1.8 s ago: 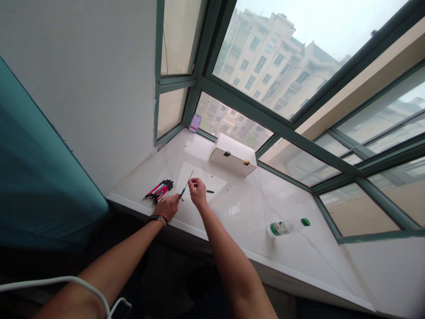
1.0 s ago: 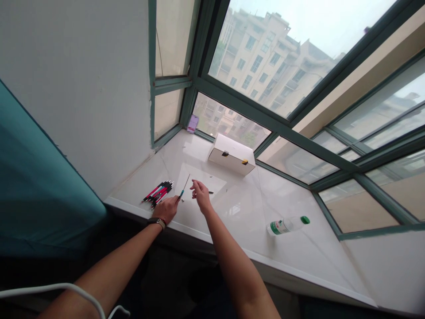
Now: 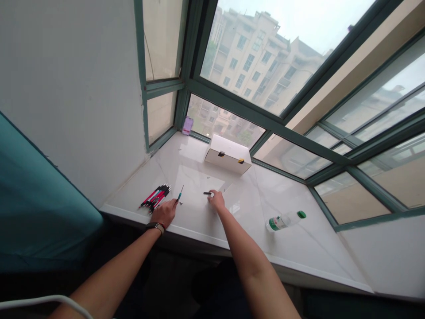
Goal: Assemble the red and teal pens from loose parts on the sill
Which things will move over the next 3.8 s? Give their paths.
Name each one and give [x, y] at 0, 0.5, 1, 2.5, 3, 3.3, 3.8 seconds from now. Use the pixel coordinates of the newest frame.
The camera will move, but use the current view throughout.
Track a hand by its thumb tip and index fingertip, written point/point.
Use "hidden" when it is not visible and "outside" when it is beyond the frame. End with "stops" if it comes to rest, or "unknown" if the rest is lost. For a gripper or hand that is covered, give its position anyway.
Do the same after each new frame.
teal pen barrel: [179, 198] [180, 198] [182, 206] [206, 270] [206, 267] [203, 268] [209, 272]
black pen grip section: [207, 193] [200, 189] [216, 218] [247, 253] [233, 263] [230, 264] [224, 258]
thin ink refill: [182, 190] [183, 190] [181, 195] [213, 253] hidden hidden hidden
left hand: [177, 203]/[178, 203] [177, 203]/[177, 203] [183, 214]/[183, 217] [204, 288]/[194, 296] [204, 283]/[195, 292] [199, 281]/[193, 290] [206, 278]/[200, 289]
right hand: [210, 197]/[210, 193] [200, 191]/[201, 190] [220, 223]/[218, 218] [244, 260]/[233, 240] [229, 268]/[216, 255] [225, 271]/[219, 263] [225, 259]/[211, 249]

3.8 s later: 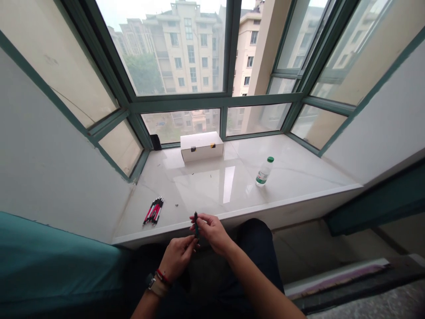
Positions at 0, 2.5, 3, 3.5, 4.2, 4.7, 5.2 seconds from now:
teal pen barrel: [197, 234] [214, 197] hidden hidden [191, 269] [195, 252] [198, 237]
black pen grip section: [196, 218] [214, 189] [209, 221] [205, 247] [194, 256] [194, 235] [195, 234]
left hand: [198, 240]/[200, 249] [183, 173]/[184, 170] unknown
right hand: [198, 218]/[192, 219] [213, 185]/[210, 189] [206, 224]/[204, 224] [195, 253]/[200, 249] [192, 258]/[190, 258] [192, 236]/[193, 240] [203, 223]/[201, 228]

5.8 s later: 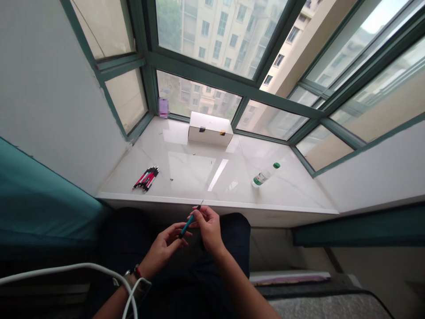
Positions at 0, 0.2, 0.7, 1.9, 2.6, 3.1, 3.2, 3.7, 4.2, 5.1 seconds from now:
teal pen barrel: [187, 226] [187, 227] [191, 225] [199, 227] [200, 223] [194, 222] [195, 220] [192, 217] [192, 218] [187, 220]
black pen grip section: [196, 212] [195, 211] [196, 214] [206, 212] [207, 208] [198, 211] [198, 208] [196, 204] [195, 206] [193, 209]
left hand: [185, 238]/[189, 226] [187, 238]/[193, 228] [192, 232]/[196, 225] [196, 235]/[201, 241] [198, 231]/[202, 239] [197, 230]/[199, 226] [197, 228]/[200, 224] [194, 224]/[197, 226] [192, 227]/[196, 222] [184, 227]/[191, 227]
right hand: [196, 212]/[194, 210] [193, 214]/[192, 208] [197, 217]/[196, 210] [213, 202]/[209, 203] [213, 200]/[212, 203] [203, 202]/[201, 205] [202, 201]/[199, 202] [197, 204]/[194, 207] [194, 205]/[199, 210] [194, 212]/[195, 214]

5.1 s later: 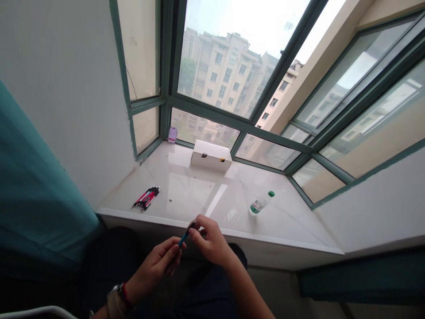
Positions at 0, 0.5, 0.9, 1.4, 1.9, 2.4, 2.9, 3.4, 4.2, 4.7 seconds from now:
teal pen barrel: [183, 240] [182, 240] [182, 239] [182, 239] [183, 236] [183, 235] [174, 254] [164, 277] [158, 251] [154, 248]
black pen grip section: [190, 228] [192, 228] [189, 231] [193, 225] [190, 227] [192, 221] [184, 232] [203, 200] [212, 191] [213, 191]
thin ink refill: hidden hidden hidden hidden hidden hidden hidden [169, 243] [161, 230] [163, 224]
left hand: [179, 246]/[185, 248] [179, 244]/[186, 245] [179, 243]/[186, 244] [181, 242]/[187, 243] [180, 241]/[187, 240] [181, 241]/[188, 234] [183, 245]/[187, 246] [174, 243]/[184, 244] [162, 230]/[169, 236] [164, 223]/[172, 223]
right hand: [190, 230]/[191, 233] [191, 231]/[190, 223] [190, 229]/[187, 226] [189, 232]/[188, 224] [190, 225]/[192, 222] [195, 221]/[188, 219] [187, 235]/[178, 228] [207, 200]/[208, 199] [211, 188]/[212, 188] [203, 181]/[205, 183]

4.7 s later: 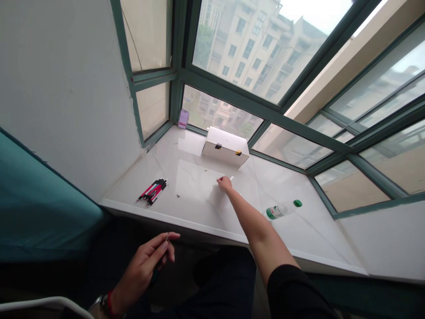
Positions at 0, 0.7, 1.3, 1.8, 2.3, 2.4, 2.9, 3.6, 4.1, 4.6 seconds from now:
teal pen barrel: [155, 275] outside outside outside [162, 303] [158, 299] [170, 283] hidden hidden hidden
black pen grip section: [227, 192] [238, 209] [238, 209] [238, 209] [225, 190] [225, 189] [221, 198] [220, 273] [226, 296] [212, 307]
thin ink refill: [167, 239] hidden hidden [188, 274] [173, 257] [172, 254] [184, 243] [192, 275] [191, 278] [186, 289]
left hand: [169, 241]/[178, 236] [204, 273]/[209, 262] [205, 286]/[211, 268] [192, 284]/[202, 259] [176, 266]/[180, 245] [175, 261]/[177, 242] [189, 247]/[187, 244] [195, 290]/[198, 274] [191, 293]/[194, 277] [187, 301]/[188, 257]
right hand: [216, 179]/[218, 181] [211, 256]/[202, 254] [211, 275]/[206, 269] [232, 228]/[210, 222] [225, 195]/[230, 188] [225, 193]/[228, 187] [223, 198]/[217, 194] [219, 265]/[214, 254] [216, 288]/[210, 272] [205, 299]/[198, 289]

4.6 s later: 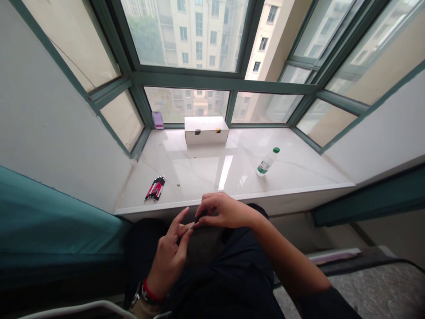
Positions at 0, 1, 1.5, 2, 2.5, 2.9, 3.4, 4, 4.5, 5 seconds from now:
teal pen barrel: hidden hidden [184, 251] [182, 226] [188, 213] [190, 217] [183, 218] [184, 219] [181, 216] [182, 215]
black pen grip section: [201, 216] [188, 224] [183, 218] [172, 212] [179, 205] [180, 207] [173, 208] [175, 210] [171, 206] [170, 205]
left hand: [194, 231]/[189, 209] [193, 238]/[185, 209] [186, 221]/[189, 214] [166, 204]/[169, 202] [172, 202]/[176, 194] [174, 203]/[171, 193] [169, 206]/[168, 197] [169, 205]/[170, 198] [168, 203]/[170, 198] [169, 201]/[170, 199]
right hand: [202, 222]/[197, 219] [180, 237]/[184, 233] [183, 232]/[182, 219] [182, 232]/[184, 227] [196, 214]/[191, 224] [191, 224]/[191, 219] [192, 222]/[187, 227] [193, 218]/[184, 232] [190, 220]/[185, 226] [188, 220]/[186, 223]

